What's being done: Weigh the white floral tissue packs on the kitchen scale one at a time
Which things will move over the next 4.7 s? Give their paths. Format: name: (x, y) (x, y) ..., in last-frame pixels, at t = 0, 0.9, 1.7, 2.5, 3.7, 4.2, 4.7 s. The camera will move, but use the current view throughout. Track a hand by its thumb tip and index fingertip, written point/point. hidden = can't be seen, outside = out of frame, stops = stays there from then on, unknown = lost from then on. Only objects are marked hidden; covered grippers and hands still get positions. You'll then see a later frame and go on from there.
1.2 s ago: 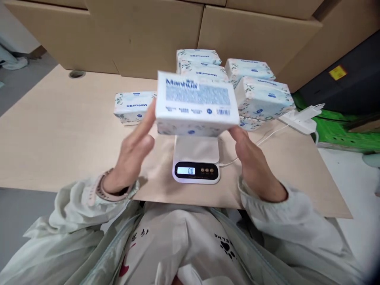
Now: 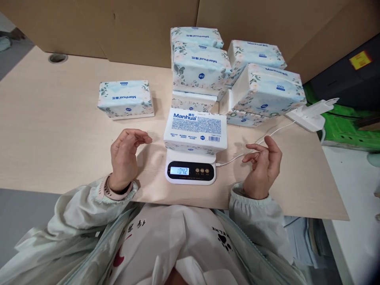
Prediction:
white floral tissue pack: (195, 131) (195, 131) (195, 131) (254, 133) (252, 120) stops
white floral tissue pack: (125, 99) (125, 99) (125, 99) (125, 99) (124, 95) (196, 131) (196, 130)
left hand: (135, 130)/(145, 137) (136, 130)/(147, 138) (140, 134)/(156, 132) (240, 135)/(233, 143) (76, 91)/(113, 93) (153, 139)/(169, 122) (132, 120)/(147, 122)
right hand: (266, 148)/(264, 138) (263, 151)/(241, 156) (245, 156)/(228, 144) (256, 144)/(275, 138) unknown

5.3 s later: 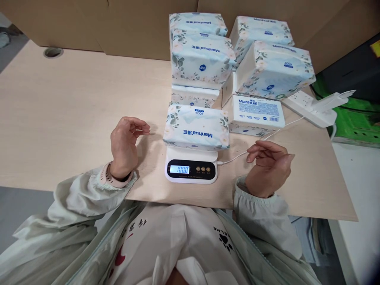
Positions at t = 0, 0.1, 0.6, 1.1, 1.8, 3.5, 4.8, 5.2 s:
white floral tissue pack: (202, 59) (202, 59) (202, 59) (202, 59) (202, 59) (207, 74) (197, 127) (197, 127)
left hand: (128, 117)/(142, 127) (129, 116)/(142, 126) (128, 115)/(141, 128) (127, 118)/(145, 131) (132, 124)/(151, 128) (160, 105)/(173, 76) (133, 116)/(140, 117) (137, 119)/(140, 117)
right hand: (292, 151)/(255, 147) (292, 150)/(255, 147) (292, 150)/(253, 147) (287, 149)/(250, 149) (259, 154)/(235, 144) (241, 119)/(237, 86) (295, 150)/(267, 142) (287, 151)/(267, 143)

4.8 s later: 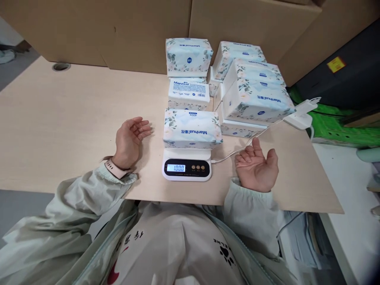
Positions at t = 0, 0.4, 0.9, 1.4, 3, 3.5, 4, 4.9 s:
white floral tissue pack: (189, 93) (189, 93) (189, 93) (189, 93) (189, 93) (191, 99) (117, 59) (117, 59)
left hand: (134, 119)/(140, 121) (138, 122)/(140, 121) (138, 124)/(139, 121) (139, 123)/(141, 121) (149, 81)/(158, 83) (141, 118)/(162, 107) (142, 133)/(152, 120) (141, 130)/(153, 125)
right hand: (278, 147)/(254, 141) (272, 149)/(255, 142) (269, 149)/(254, 141) (265, 150)/(254, 145) (200, 88)/(208, 79) (215, 124)/(222, 96) (242, 140)/(234, 133) (256, 136)/(233, 139)

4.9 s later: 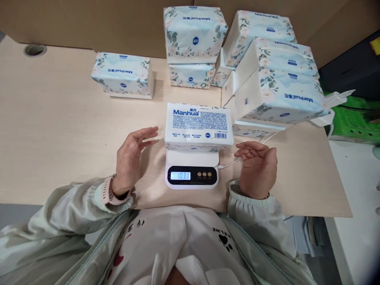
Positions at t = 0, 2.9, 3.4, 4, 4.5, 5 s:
white floral tissue pack: (195, 34) (193, 43) (207, 60) (199, 131) stops
right hand: (276, 144)/(246, 145) (216, 48)/(212, 48) (242, 121)/(242, 88) (238, 166)/(243, 143) (284, 164)/(272, 148) (289, 163)/(272, 150)

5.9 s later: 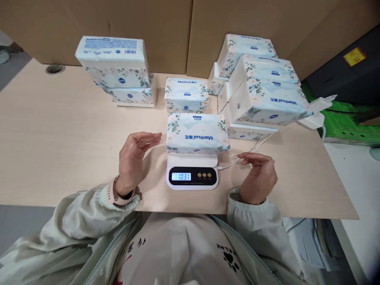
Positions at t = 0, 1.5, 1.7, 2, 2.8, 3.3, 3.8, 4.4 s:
white floral tissue pack: (186, 94) (185, 94) (186, 92) (193, 120) (196, 131) stops
left hand: (135, 137)/(151, 136) (162, 77)/(165, 99) (161, 84)/(166, 92) (157, 143)/(167, 127) (132, 154)/(153, 127) (137, 150)/(162, 128) (134, 143)/(161, 124) (137, 138)/(164, 124)

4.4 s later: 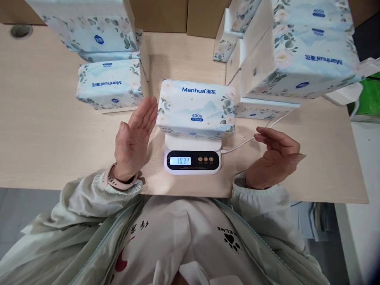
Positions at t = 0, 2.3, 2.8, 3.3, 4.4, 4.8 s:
white floral tissue pack: (300, 65) (300, 65) (300, 65) (203, 100) (199, 106) (199, 106)
white floral tissue pack: (197, 108) (93, 12) (88, 15) stops
left hand: (119, 117)/(155, 100) (48, 13)/(65, 7) unknown
right hand: (298, 151)/(266, 132) (104, 17)/(138, 7) unknown

